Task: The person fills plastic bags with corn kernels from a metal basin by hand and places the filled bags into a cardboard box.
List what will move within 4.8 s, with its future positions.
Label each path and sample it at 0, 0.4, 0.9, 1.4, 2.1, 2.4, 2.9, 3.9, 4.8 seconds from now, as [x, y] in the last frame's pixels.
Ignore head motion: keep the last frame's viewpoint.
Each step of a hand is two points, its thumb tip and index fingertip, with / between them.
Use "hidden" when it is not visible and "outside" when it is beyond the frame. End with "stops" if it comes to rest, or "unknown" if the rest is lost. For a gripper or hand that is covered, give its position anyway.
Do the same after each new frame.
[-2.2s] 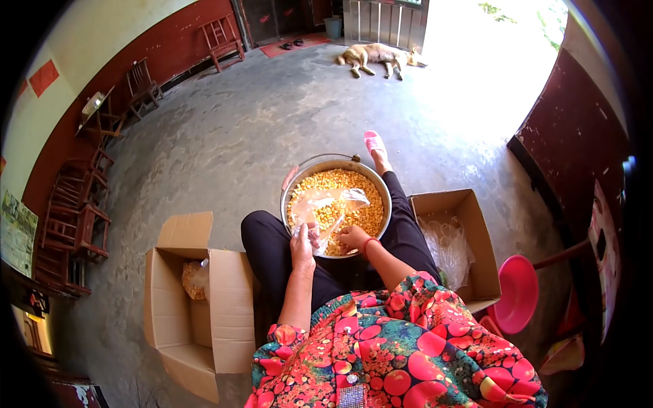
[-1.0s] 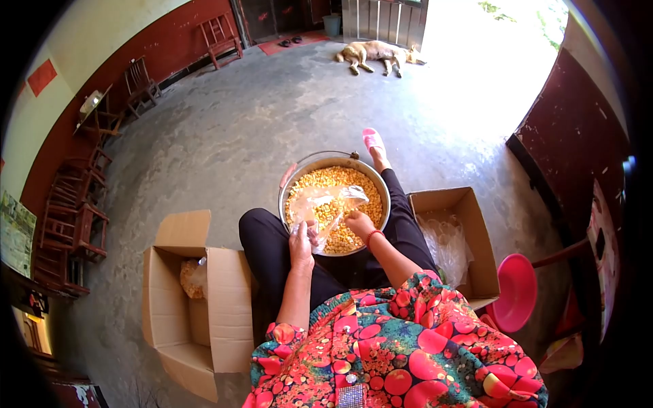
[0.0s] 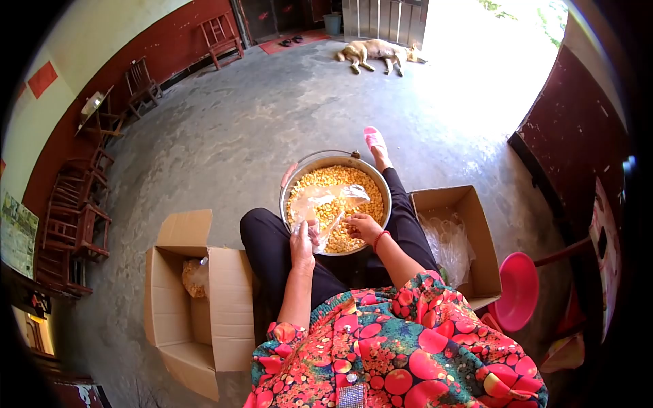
right hand: [347, 218]/[346, 222] [332, 202]/[328, 201] [347, 236]/[348, 226] [342, 240]/[341, 239] [344, 236]/[344, 237] [344, 230]/[342, 231] [328, 217]/[330, 214] [343, 242]/[341, 240] unknown

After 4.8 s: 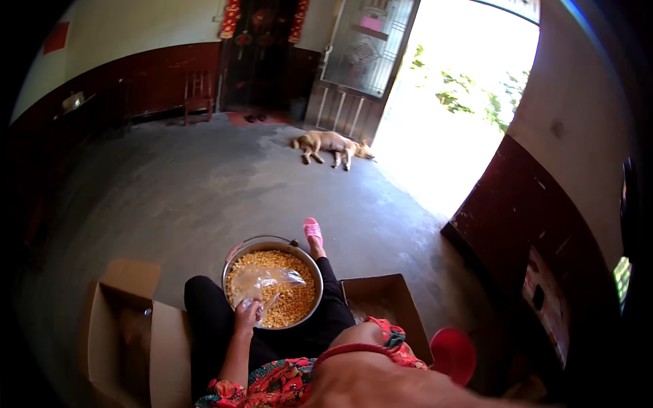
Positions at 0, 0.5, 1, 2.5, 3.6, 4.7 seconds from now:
clear plastic bag: [261, 285] [261, 285] [261, 285] [257, 285] [248, 272] [256, 275]

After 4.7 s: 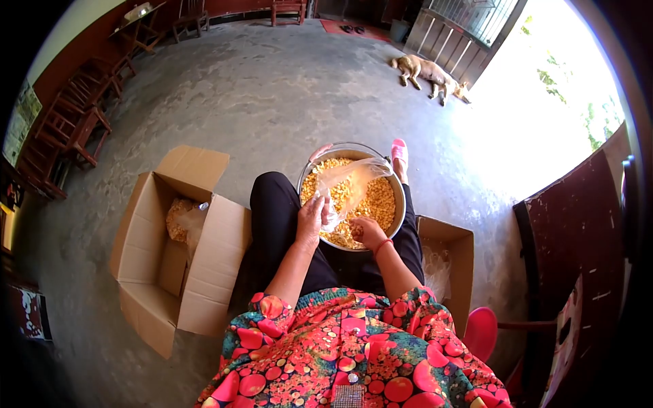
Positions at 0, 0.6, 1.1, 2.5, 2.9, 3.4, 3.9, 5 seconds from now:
right hand: [354, 221]/[350, 222] [358, 193]/[355, 184] [355, 229]/[358, 222] [360, 198]/[356, 194] [360, 203]/[356, 204] [340, 236]/[342, 231] [358, 218]/[355, 222] [358, 209]/[357, 209]

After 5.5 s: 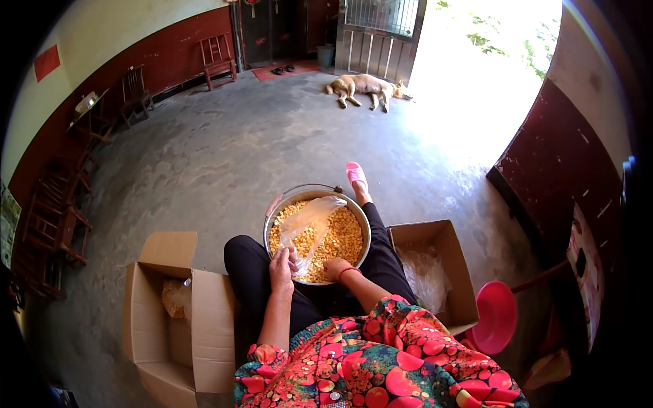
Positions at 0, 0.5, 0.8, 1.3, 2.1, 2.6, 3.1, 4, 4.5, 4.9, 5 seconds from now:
right hand: [327, 271]/[327, 269] [327, 263]/[327, 258] [337, 239]/[332, 241] [324, 232]/[319, 234] [319, 265]/[321, 266] [326, 254]/[324, 255] [317, 228]/[311, 226] [321, 275]/[321, 272] [322, 257]/[321, 260] [332, 248]/[329, 250] [335, 245]/[331, 247]

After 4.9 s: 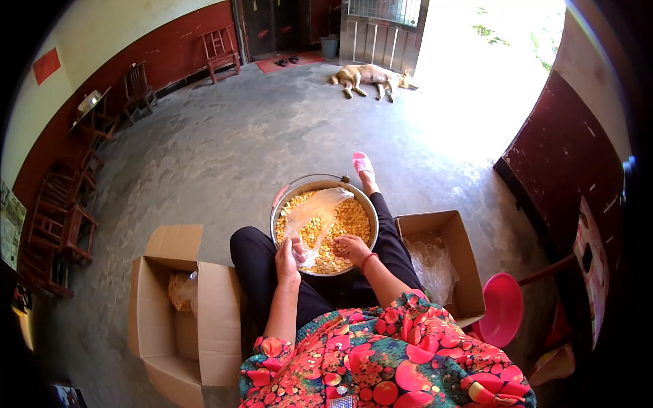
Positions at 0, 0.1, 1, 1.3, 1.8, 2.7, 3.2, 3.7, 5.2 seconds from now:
right hand: [339, 238]/[336, 241] [342, 235]/[338, 237] [330, 260]/[331, 251] [327, 266]/[329, 261] [338, 239]/[334, 242] [337, 246]/[339, 241] [322, 263]/[323, 259] [338, 241]/[335, 240] [324, 253]/[323, 254]

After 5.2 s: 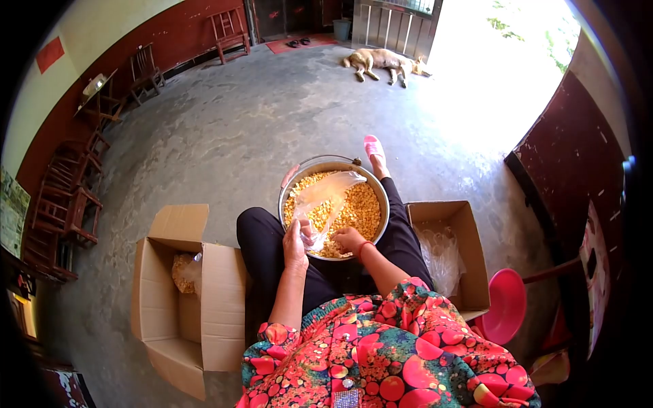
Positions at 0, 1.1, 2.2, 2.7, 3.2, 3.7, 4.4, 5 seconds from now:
clear plastic bag: [323, 199] [323, 199] [322, 198] [309, 204] [312, 206] [313, 206] [311, 214] [314, 214]
left hand: [295, 222]/[306, 223] [296, 222]/[307, 223] [296, 222]/[307, 224] [295, 222]/[306, 223] [288, 222]/[299, 222] [281, 222]/[293, 220] [278, 222]/[291, 220] [291, 223]/[299, 221]
right hand: [333, 236]/[332, 238] [348, 213]/[344, 212] [343, 233]/[342, 227] [330, 201]/[324, 201] [327, 213]/[327, 219] [326, 219]/[331, 227] [351, 227]/[353, 220] [336, 249]/[335, 241]

